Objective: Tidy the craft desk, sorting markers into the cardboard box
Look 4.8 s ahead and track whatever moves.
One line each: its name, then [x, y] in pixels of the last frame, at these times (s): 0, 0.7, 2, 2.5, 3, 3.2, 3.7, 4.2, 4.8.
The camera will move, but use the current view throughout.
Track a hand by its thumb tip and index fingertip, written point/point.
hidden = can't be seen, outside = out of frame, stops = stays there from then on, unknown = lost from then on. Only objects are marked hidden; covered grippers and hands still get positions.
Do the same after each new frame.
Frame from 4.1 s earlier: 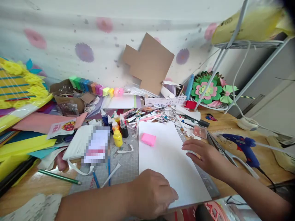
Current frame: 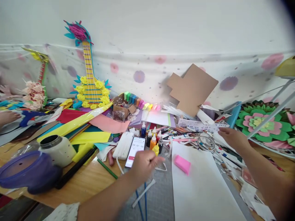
pink clay packet: [183, 164] [183, 164] [183, 164] [183, 164] [183, 164] [183, 164] [183, 163] [244, 174] [243, 179]
white paper sheet: [203, 187] [203, 187] [203, 187] [203, 187] [203, 187] [203, 187] [203, 187] [202, 195] [210, 204]
left hand: [160, 154]/[149, 163] [122, 106]/[121, 111] unknown

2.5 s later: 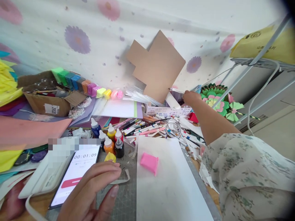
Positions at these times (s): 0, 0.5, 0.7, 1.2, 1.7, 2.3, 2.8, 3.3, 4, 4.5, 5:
pink clay packet: [149, 163] [149, 163] [149, 163] [149, 167] [205, 159] [204, 166] stops
white paper sheet: [168, 183] [168, 183] [168, 183] [168, 183] [169, 193] [175, 197] [178, 203] [178, 196] [177, 192] stops
salmon pink paper sheet: [29, 132] [29, 132] [29, 132] [29, 132] [29, 132] [29, 132] [29, 132] [29, 132] [8, 132] [6, 119] outside
left hand: [109, 190]/[118, 178] outside outside outside outside/[153, 205] [160, 206]/[164, 207] outside outside [38, 145]/[36, 135] [30, 122]/[23, 118] outside

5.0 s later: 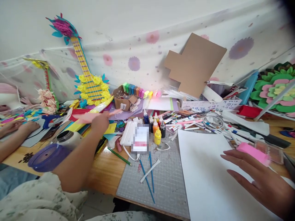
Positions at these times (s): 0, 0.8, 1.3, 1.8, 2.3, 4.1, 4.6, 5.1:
salmon pink paper sheet: [94, 115] [95, 98] [91, 105] [87, 112] stops
yellow paper strip: [110, 128] [103, 103] [97, 108] [92, 113] [92, 113] hidden hidden hidden
purple plastic container: [48, 158] [48, 158] [48, 158] [48, 158] [48, 158] [54, 159] [33, 160] [36, 156]
left hand: [111, 116]/[108, 115] [98, 106]/[94, 105] unknown

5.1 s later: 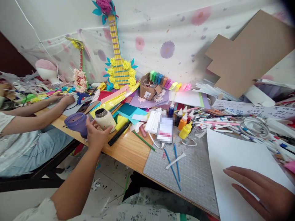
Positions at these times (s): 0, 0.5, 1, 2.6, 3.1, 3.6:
cream cup with dark rim: [105, 120] [102, 118] [100, 118] stops
stack of colored paper sheets: [130, 113] [130, 113] [130, 113] [129, 103] [129, 103] [132, 101]
left hand: [111, 127]/[89, 119] [111, 121]/[91, 115] [117, 129]/[113, 124] [126, 115]/[127, 112] [126, 99]/[124, 105] [135, 113]/[132, 105]
right hand: [236, 189]/[224, 174] [243, 194]/[227, 178] [228, 187]/[215, 173] [127, 103]/[126, 96] [140, 123]/[137, 116] [137, 107]/[138, 108]

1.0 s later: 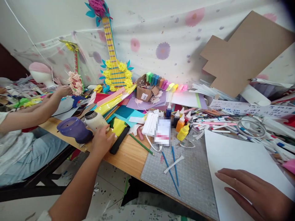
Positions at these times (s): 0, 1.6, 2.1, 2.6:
stack of colored paper sheets: [128, 115] [126, 106] [125, 106] [128, 104]
left hand: [113, 133]/[109, 128] [123, 118]/[124, 115] [122, 102]/[121, 108] [132, 115]/[129, 107]
right hand: [227, 191]/[214, 176] [124, 106]/[122, 99] [137, 125]/[134, 118] [134, 109]/[135, 111]

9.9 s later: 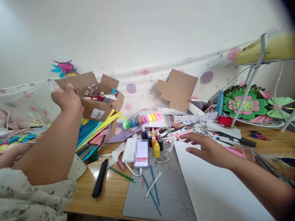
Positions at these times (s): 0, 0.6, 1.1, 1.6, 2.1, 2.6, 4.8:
small open cardboard box: hidden [184, 154] [205, 160] [200, 160] [170, 135] [203, 152] [203, 160]
small pink craft flower: hidden [187, 163] [187, 163] [206, 157] [223, 139] hidden hidden
yellow-handled paintbrush: hidden [229, 173] [229, 173] [229, 173] [229, 173] [229, 173] outside
right hand: [187, 149]/[179, 139] [245, 182]/[233, 171] [261, 172]/[243, 167] [209, 151]/[209, 155] [233, 146]/[228, 144] [257, 156]/[246, 141] outside

